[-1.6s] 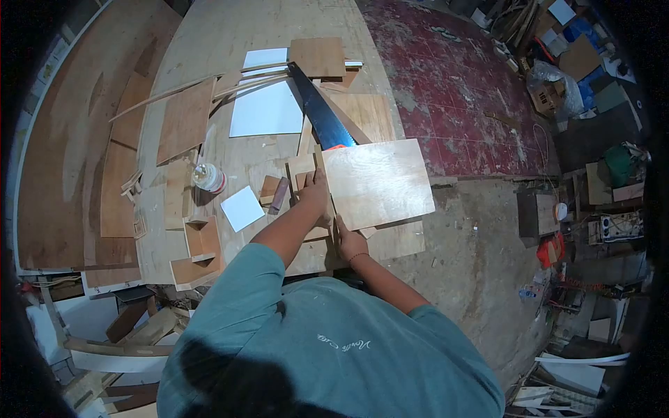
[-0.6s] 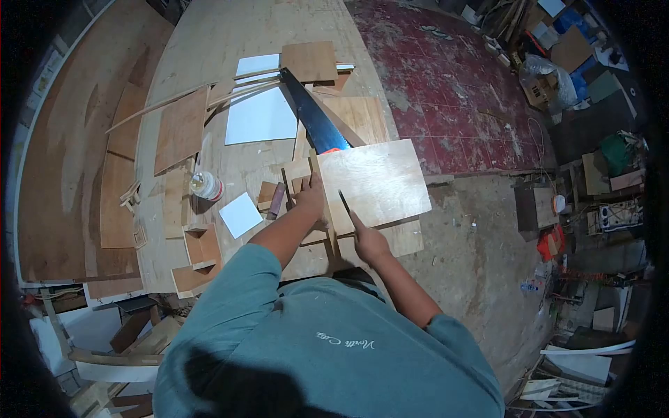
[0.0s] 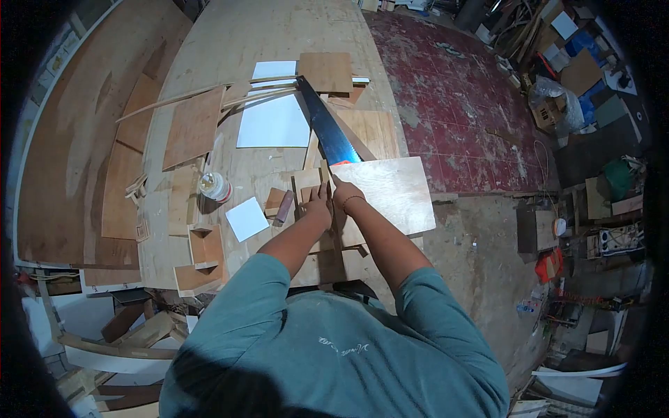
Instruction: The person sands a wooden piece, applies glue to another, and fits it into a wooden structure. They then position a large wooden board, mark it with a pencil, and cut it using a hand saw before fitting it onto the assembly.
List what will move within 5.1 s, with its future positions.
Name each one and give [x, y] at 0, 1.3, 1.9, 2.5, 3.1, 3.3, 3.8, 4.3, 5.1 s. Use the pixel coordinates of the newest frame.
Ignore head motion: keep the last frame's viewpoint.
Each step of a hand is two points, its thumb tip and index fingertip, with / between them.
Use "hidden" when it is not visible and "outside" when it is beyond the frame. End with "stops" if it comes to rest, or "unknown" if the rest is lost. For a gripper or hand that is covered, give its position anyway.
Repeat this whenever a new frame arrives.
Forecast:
long thin metal blade: [331, 176] [358, 242] [347, 232] [339, 198] [337, 210] [343, 227] [379, 267] [353, 227] [361, 231]
left hand: [326, 223]/[330, 196] [329, 237]/[329, 187] [326, 226]/[327, 187] [326, 228]/[324, 187] [324, 216]/[327, 188] [325, 216]/[327, 186] [328, 236]/[330, 188] [327, 235]/[328, 187] [325, 214]/[326, 189]
right hand: [340, 193]/[334, 173] [368, 266]/[365, 245] [343, 246]/[338, 243] [341, 218]/[343, 199] [339, 231]/[340, 212] [347, 249]/[346, 230] [390, 296]/[388, 277] [356, 243]/[360, 228] [336, 180]/[339, 175]

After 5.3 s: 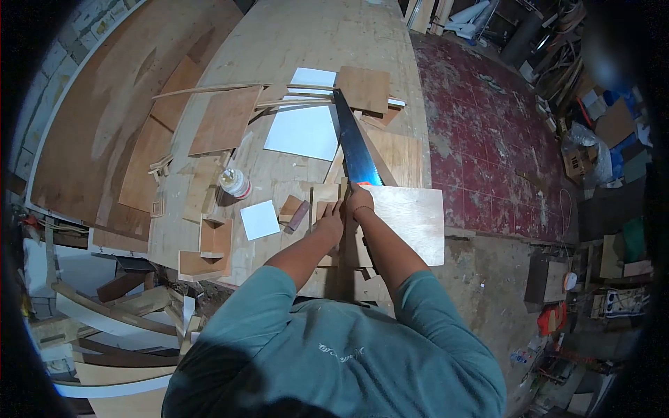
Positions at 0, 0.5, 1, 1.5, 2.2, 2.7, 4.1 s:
long thin metal blade: [366, 246] [357, 239] [347, 231] [358, 226] hidden hidden hidden
left hand: [334, 246]/[337, 216] [335, 237]/[329, 217] [335, 242]/[343, 208] [333, 240]/[344, 207] [344, 233]/[331, 202] [336, 239]/[342, 205] [334, 244]/[343, 206]
right hand: [350, 193]/[351, 186] [347, 196]/[349, 194] [345, 241]/[348, 235] [360, 235]/[358, 219] [347, 192]/[349, 189] [346, 237]/[349, 222] [346, 255]/[348, 244]

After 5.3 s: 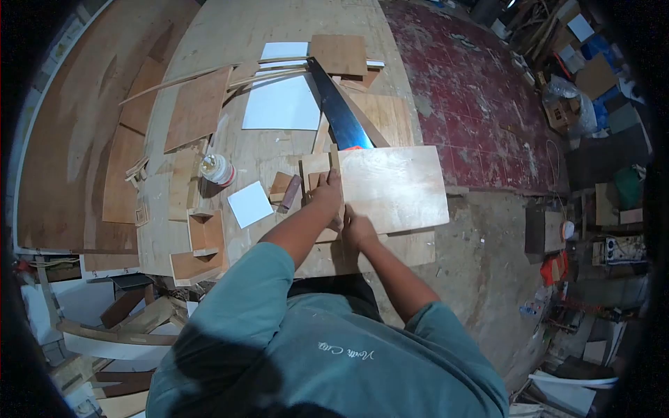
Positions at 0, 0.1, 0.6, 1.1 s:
long thin metal blade: hidden hidden [394, 236] [424, 213]
wooden straightedge strip: [340, 200] [341, 205] [344, 211] [319, 203]
left hand: [336, 214]/[339, 176] [336, 218]/[339, 176] [353, 208]/[332, 172] [323, 202]/[302, 176]
right hand: [347, 221]/[347, 204] [353, 248]/[353, 229] [394, 246]/[394, 227] [424, 223]/[424, 206]

